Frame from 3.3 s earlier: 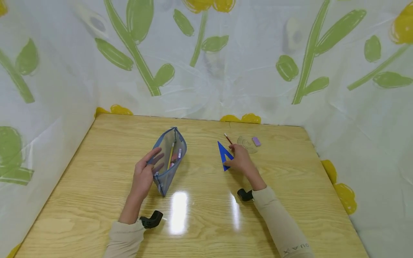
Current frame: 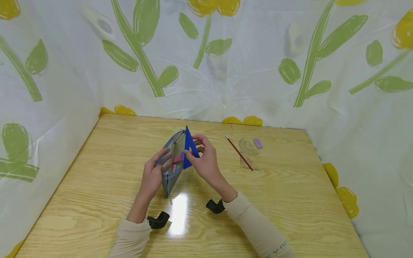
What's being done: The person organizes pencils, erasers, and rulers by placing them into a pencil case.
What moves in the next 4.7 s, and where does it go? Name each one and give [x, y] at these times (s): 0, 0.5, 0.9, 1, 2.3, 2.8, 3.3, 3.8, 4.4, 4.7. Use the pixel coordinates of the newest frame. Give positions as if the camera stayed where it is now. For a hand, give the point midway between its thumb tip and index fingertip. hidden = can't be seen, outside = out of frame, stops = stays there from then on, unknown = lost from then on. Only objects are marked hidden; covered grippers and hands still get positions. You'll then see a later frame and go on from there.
blue triangle ruler: [190, 150] [188, 157] [191, 152] [191, 151] [179, 158] stops
right hand: [187, 145] [186, 148] [189, 143] [190, 141] [186, 147] [202, 151] [218, 163] [231, 169] [234, 169] [237, 164]

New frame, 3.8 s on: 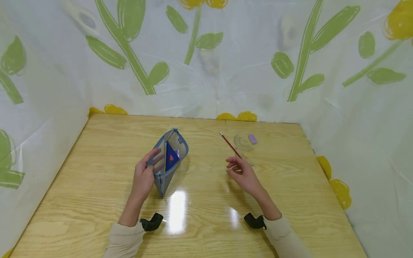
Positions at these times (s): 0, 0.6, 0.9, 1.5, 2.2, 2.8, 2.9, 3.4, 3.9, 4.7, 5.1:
red pencil: [234, 149] [234, 149] [234, 149] [234, 149] [234, 149] [232, 151] [231, 150] [226, 145] [217, 144] [212, 143] [208, 145]
right hand: [225, 166] [229, 167] [231, 161] [228, 150] [232, 144] [228, 148] [228, 147] [226, 140] [218, 139] [216, 140] [212, 141]

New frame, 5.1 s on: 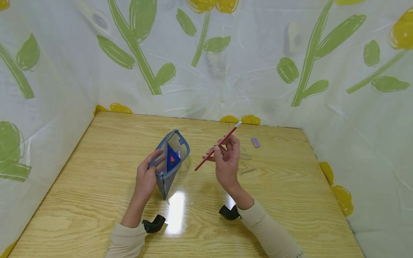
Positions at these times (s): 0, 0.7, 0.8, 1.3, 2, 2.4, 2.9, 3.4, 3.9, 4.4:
red pencil: [218, 146] [198, 148] [194, 150] [181, 156] [185, 145] [183, 145] [176, 146] [170, 155] [166, 158] [166, 158]
right hand: [218, 143] [198, 145] [194, 147] [180, 153] [184, 143] [181, 142] [172, 145] [168, 148] [166, 149] [171, 150]

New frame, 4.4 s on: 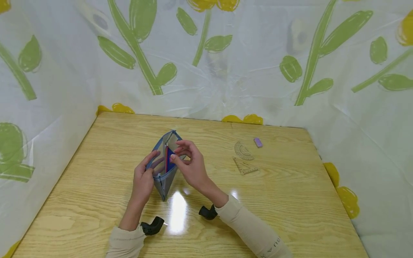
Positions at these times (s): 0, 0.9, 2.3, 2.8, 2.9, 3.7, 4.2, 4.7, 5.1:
clear triangle ruler: [244, 167] [244, 167] [243, 167] [242, 167] [242, 169] [241, 170] [240, 168] [232, 165] [228, 161]
right hand: [172, 150] [207, 163] [240, 166] [241, 171] [241, 172] [238, 170] [237, 167] [230, 164] [228, 161]

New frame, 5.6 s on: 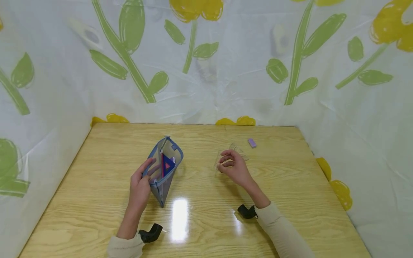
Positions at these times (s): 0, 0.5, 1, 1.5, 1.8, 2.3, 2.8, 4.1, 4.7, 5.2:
clear triangle ruler: [219, 162] [213, 158] [203, 153] [191, 148] [180, 152] [173, 153] [170, 150] hidden hidden hidden
right hand: [218, 161] [211, 159] [201, 154] [187, 149] [178, 152] [171, 155] [168, 151] [175, 152] [220, 150] [237, 148]

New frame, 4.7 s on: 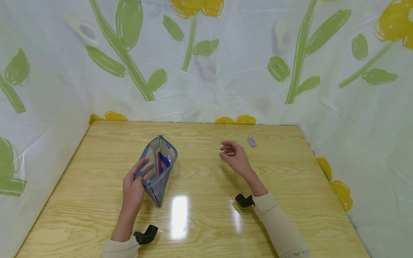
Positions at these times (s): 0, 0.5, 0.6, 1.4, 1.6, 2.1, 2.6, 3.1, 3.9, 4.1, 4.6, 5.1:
clear protractor: [238, 151] [238, 151] [238, 151] [232, 150] [233, 150] [230, 150] [228, 150] [225, 151] [224, 154] [224, 155] [221, 155] [212, 155]
right hand: [219, 149] [237, 148] [238, 148] [234, 152] [234, 152] [232, 152] [229, 152] [227, 153] [223, 154] [221, 154] [218, 152] [209, 151]

